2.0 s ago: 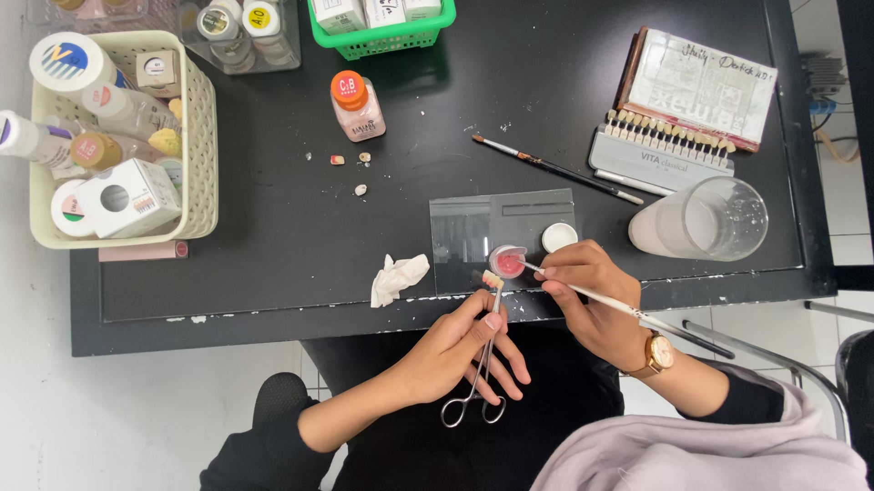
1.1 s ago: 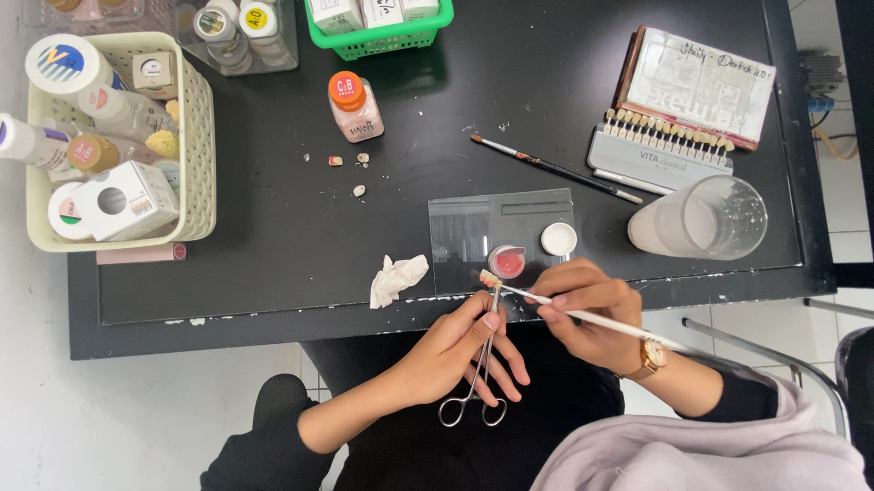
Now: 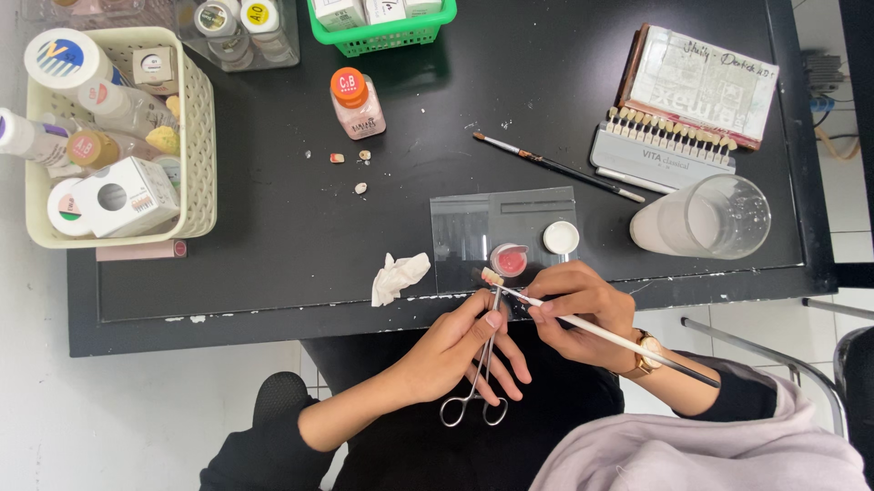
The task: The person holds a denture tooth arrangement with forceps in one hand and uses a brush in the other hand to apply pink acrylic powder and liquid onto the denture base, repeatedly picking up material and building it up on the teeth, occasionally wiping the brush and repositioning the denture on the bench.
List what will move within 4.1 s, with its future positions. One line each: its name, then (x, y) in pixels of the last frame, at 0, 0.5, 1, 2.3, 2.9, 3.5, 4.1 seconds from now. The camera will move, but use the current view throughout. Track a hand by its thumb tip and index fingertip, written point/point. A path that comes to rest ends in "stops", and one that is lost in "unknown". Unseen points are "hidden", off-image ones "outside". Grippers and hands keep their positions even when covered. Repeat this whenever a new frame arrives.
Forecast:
white-handled brush: (609, 337) (609, 337) (609, 336) (618, 311) (620, 306) (640, 294) (652, 298)
right hand: (531, 309)/(549, 302) (530, 308)/(549, 302) (531, 309)/(550, 302) (542, 278)/(563, 274) (541, 274)/(560, 270) (560, 274)/(583, 268) (570, 276)/(593, 272)

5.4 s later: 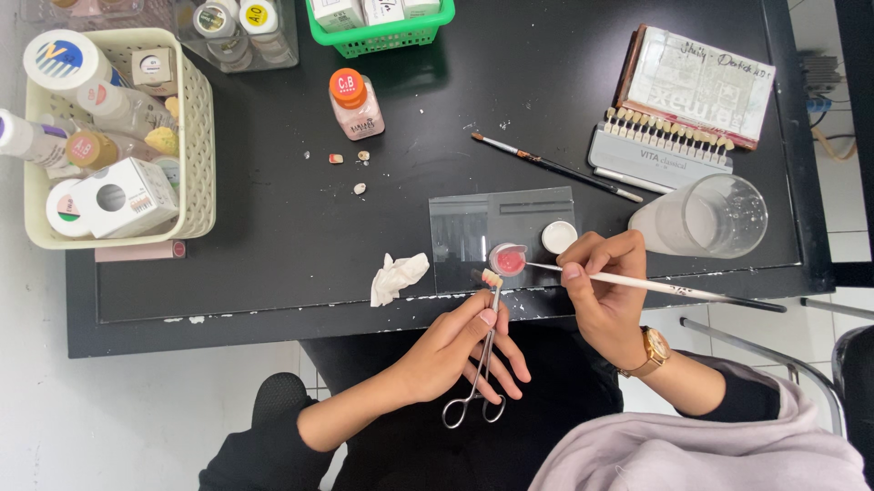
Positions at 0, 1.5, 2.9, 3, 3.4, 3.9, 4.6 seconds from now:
white-handled brush: (650, 285) (653, 292) (632, 300) (629, 300) (624, 295) (625, 285) (622, 313)
right hand: (568, 264)/(595, 262) (567, 267)/(594, 270) (547, 270)/(569, 266) (545, 270)/(567, 265) (541, 272)/(564, 265) (540, 272)/(563, 264) (543, 299)/(562, 295)

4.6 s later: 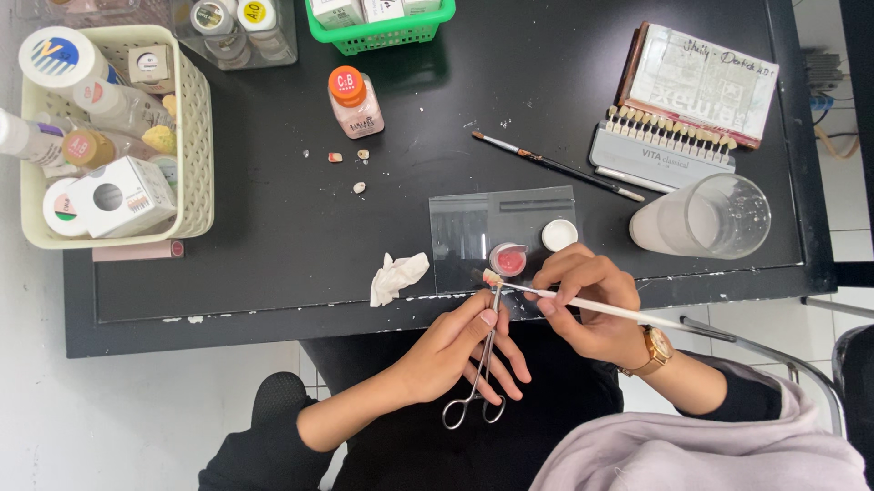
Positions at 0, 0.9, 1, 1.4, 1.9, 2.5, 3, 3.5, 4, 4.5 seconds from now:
white-handled brush: (623, 312) (612, 322) (612, 322) (612, 322) (612, 324) (612, 323) (612, 323) (647, 289) (620, 314) (624, 300)
right hand: (543, 298)/(563, 294) (538, 303)/(556, 307) (537, 302)/(554, 306) (539, 305)/(556, 309) (537, 304)/(554, 308) (537, 303)/(552, 310) (538, 303)/(555, 309) (590, 281)/(580, 270) (548, 281)/(543, 272) (548, 280)/(540, 275)

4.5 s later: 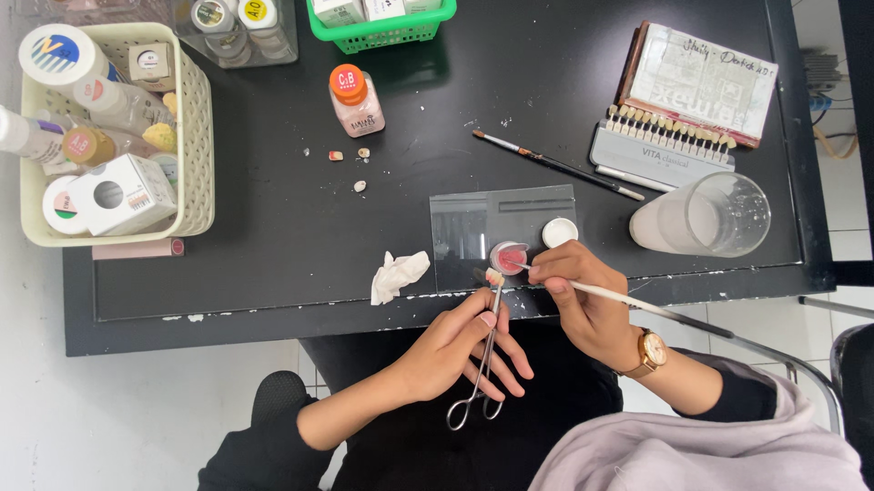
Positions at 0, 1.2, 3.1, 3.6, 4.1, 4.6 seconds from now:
right hand: (548, 279)/(540, 274) (556, 300)/(564, 291) (563, 300)/(570, 293) (566, 299)/(575, 290) (557, 301)/(564, 293) (559, 300)/(566, 293)

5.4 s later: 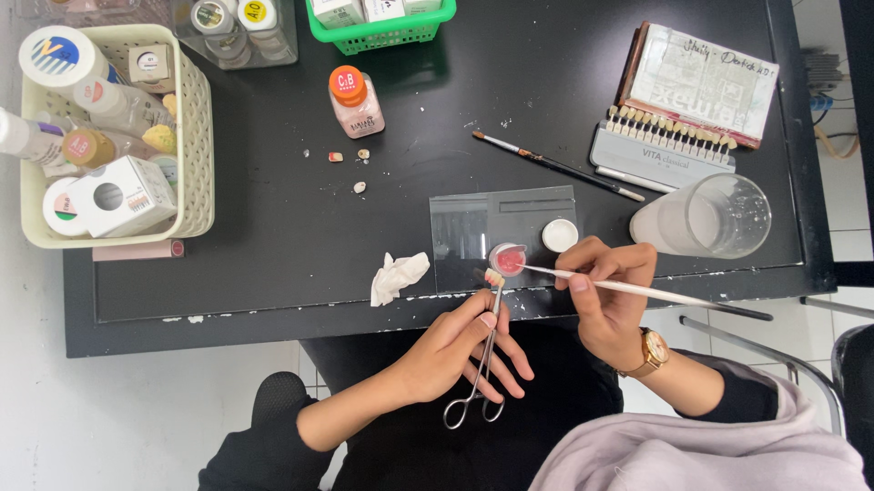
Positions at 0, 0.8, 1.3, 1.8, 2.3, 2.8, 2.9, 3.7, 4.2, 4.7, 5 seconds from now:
white-handled brush: (645, 292) (621, 303) (626, 288) (636, 299) (614, 323) (623, 316) (621, 315) (640, 296) (631, 275) (618, 273) (630, 267)
denture teeth piece: (494, 278) (494, 276) (493, 277) (494, 277) (494, 276) (493, 275) (493, 274) (478, 267) stops
left hand: (488, 312)/(501, 330) (487, 310)/(500, 329) (487, 310)/(500, 330) (487, 309)/(501, 330) (487, 312)/(501, 331) (487, 307)/(497, 332) (488, 307)/(497, 332) (478, 303)/(499, 311) (478, 306)/(490, 286) stops
right hand: (575, 275)/(600, 268) (550, 273)/(572, 269) (553, 272)/(574, 265) (573, 287)/(598, 280) (550, 306)/(569, 301) (560, 300)/(582, 294) (558, 301)/(579, 295) (569, 276)/(596, 271) (551, 264)/(579, 259) (540, 262)/(562, 258) (549, 258)/(572, 255)

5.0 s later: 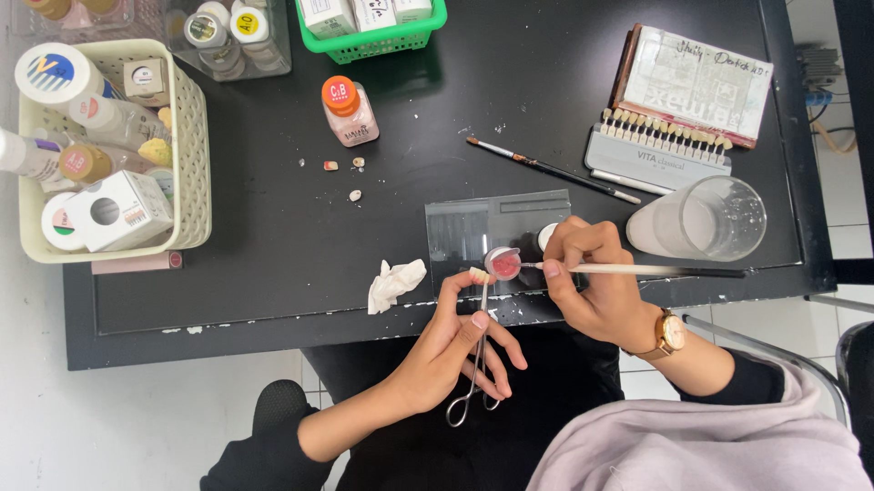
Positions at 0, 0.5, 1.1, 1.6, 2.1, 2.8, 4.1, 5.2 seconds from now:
white-handled brush: (628, 269) (630, 261) (626, 270) (627, 275) (620, 288) (619, 284) (617, 290) (618, 295)
left hand: (478, 309)/(491, 283) (479, 308)/(494, 281) (482, 308)/(494, 282) (480, 308)/(493, 283) (480, 307)/(493, 284) (480, 309)/(493, 283) (477, 309)/(491, 328) (478, 308)/(492, 328)
right hand: (547, 261)/(571, 257) (548, 256)/(572, 255) (544, 262)/(565, 260) (546, 260)/(563, 258) (540, 274)/(556, 272) (539, 274)/(552, 271) stops

